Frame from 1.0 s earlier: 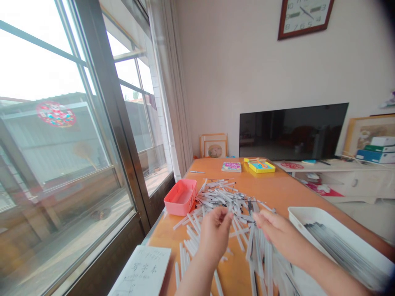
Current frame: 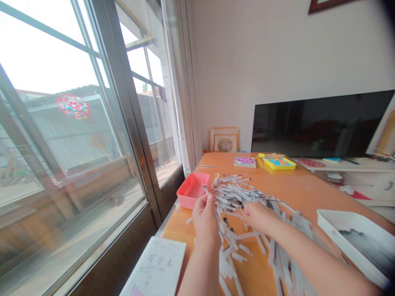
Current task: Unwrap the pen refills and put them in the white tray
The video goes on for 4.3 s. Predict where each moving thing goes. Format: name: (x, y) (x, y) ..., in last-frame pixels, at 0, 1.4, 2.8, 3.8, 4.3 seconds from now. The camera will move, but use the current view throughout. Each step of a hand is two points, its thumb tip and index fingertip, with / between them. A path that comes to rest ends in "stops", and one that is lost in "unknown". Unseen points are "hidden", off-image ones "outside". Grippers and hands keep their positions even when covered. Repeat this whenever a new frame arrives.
pen refill in translucent sleeve: (206, 190) (245, 215) (257, 214) (268, 218) (394, 236)
translucent plastic tube: (233, 215) (259, 235) (274, 229) (280, 231) outside
left hand: (213, 194)/(214, 196) (240, 202)/(238, 208) (254, 206)/(251, 213) (274, 218)/(271, 214) (262, 211)/(258, 212)
right hand: (246, 218)/(249, 220) (272, 238)/(272, 237) (282, 232)/(275, 236) (283, 236)/(284, 244) outside

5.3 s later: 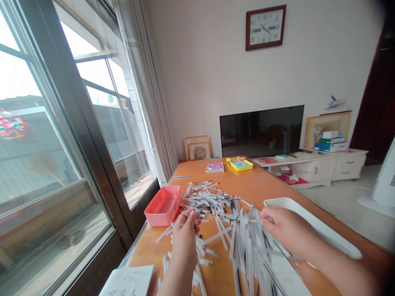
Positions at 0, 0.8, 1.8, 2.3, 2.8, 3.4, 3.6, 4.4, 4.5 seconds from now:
short translucent sleeve: hidden (212, 218) (197, 210) (190, 209) (191, 208) (192, 208) (193, 208) (203, 209) (205, 211)
left hand: (197, 209)/(196, 212) (213, 230)/(215, 225) (200, 216)/(203, 220) (193, 214)/(196, 218) (195, 214)/(197, 218) (196, 213)/(198, 218) (196, 213)/(199, 218) (205, 217)/(206, 220) (207, 218)/(207, 220)
right hand: (260, 221)/(260, 227) (227, 225)/(223, 228) (223, 203)/(221, 205) (222, 212)/(222, 213) (227, 220)/(230, 222) (240, 217)/(236, 219) (241, 218)/(237, 219) (231, 199)/(226, 200) (229, 195)/(225, 197)

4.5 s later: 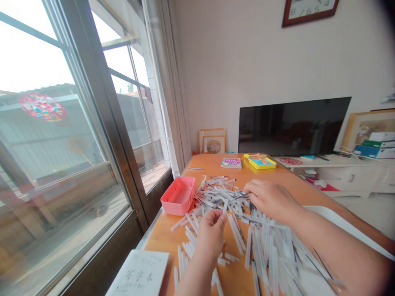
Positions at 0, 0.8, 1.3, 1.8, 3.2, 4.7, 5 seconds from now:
short translucent sleeve: (225, 208) (231, 214) (234, 212) (231, 211) (217, 205) (252, 221) (252, 221)
black ink pen refill: hidden hidden hidden hidden (234, 209) (258, 212) (258, 214)
left hand: (227, 216)/(226, 218) (228, 223)/(231, 223) (232, 223)/(232, 225) (231, 221)/(231, 221) (221, 212)/(221, 215) (252, 230)/(249, 233) (252, 232)/(250, 234)
right hand: (255, 195)/(248, 196) (256, 191)/(251, 193) (253, 194)/(250, 197) (249, 198)/(240, 195) (240, 214)/(238, 216) (262, 214)/(258, 212) (263, 215)/(259, 215)

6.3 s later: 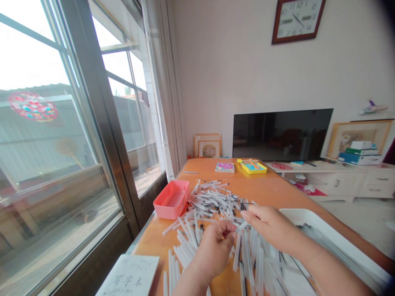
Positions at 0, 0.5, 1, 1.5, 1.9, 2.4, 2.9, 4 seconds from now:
short translucent sleeve: (241, 227) (240, 226) (241, 225) (237, 222) (238, 222) (240, 223) (238, 222) (212, 225)
black ink pen refill: (244, 224) (243, 223) (243, 221) (238, 221) (238, 222) (240, 224) (238, 225) (215, 231)
left hand: (237, 235)/(239, 238) (238, 235)/(238, 239) (241, 234)/(237, 237) (241, 232)/(240, 237) (242, 229)/(240, 241) (243, 230)/(243, 244) (244, 231)/(239, 239) (212, 212)/(211, 218)
right hand: (244, 214)/(258, 226) (243, 214)/(256, 227) (243, 210)/(251, 224) (239, 209)/(246, 224) (241, 208)/(235, 215) (243, 207)/(236, 213) (239, 208)/(239, 219) (242, 222)/(240, 226)

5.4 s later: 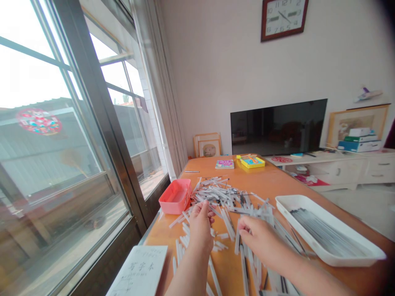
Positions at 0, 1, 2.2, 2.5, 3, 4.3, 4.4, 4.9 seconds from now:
short translucent sleeve: (206, 206) (211, 204) (231, 210) (232, 211) (228, 208) (223, 208) (228, 208) (236, 213)
black ink pen refill: (215, 211) (221, 211) (240, 216) (241, 217) (238, 214) (234, 215) (239, 217) (248, 222)
translucent plastic tube: (238, 238) (237, 236) (246, 223) (247, 224) (246, 220) (245, 223) (246, 223) (259, 232)
left hand: (209, 200)/(209, 207) (212, 199)/(214, 205) (231, 205)/(230, 211) (233, 205)/(232, 213) (227, 201)/(221, 201) (225, 205)/(215, 201) (229, 206)/(218, 201) (237, 209)/(225, 203)
right hand: (243, 232)/(242, 236) (239, 229)/(238, 230) (250, 222)/(246, 228) (251, 222)/(247, 227) (251, 221)/(251, 227) (253, 223)/(251, 234) (253, 223)/(253, 235) (258, 217)/(258, 229)

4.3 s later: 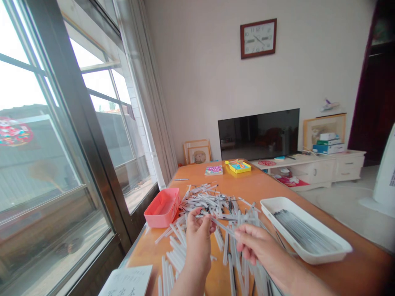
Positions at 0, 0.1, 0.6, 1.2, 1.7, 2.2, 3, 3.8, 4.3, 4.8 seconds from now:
short translucent sleeve: (209, 218) (214, 218) (222, 222) (227, 222) (292, 208) hidden hidden hidden hidden hidden
black ink pen refill: (220, 224) (224, 225) (233, 230) (235, 229) (301, 214) hidden hidden hidden hidden hidden
translucent plastic tube: (230, 231) (232, 231) (244, 239) (243, 235) (310, 220) hidden hidden hidden hidden hidden
short translucent sleeve: hidden hidden hidden hidden hidden hidden (209, 228) (207, 222) (187, 206) (184, 204)
left hand: (211, 214)/(201, 211) (214, 215)/(205, 211) (221, 217)/(211, 213) (226, 219)/(215, 209) (204, 210)/(197, 207) (197, 211)/(192, 209) (179, 213)/(177, 211) (204, 231)/(214, 219) (194, 215)/(194, 214) (191, 216)/(192, 214)
right hand: (237, 231)/(236, 242) (237, 231)/(237, 243) (242, 224)/(242, 236) (241, 233)/(241, 240) (311, 220)/(313, 226) (281, 217)/(284, 223) (216, 235)/(216, 237) (212, 222)/(216, 226) (219, 220)/(221, 221) (221, 219)/(220, 220)

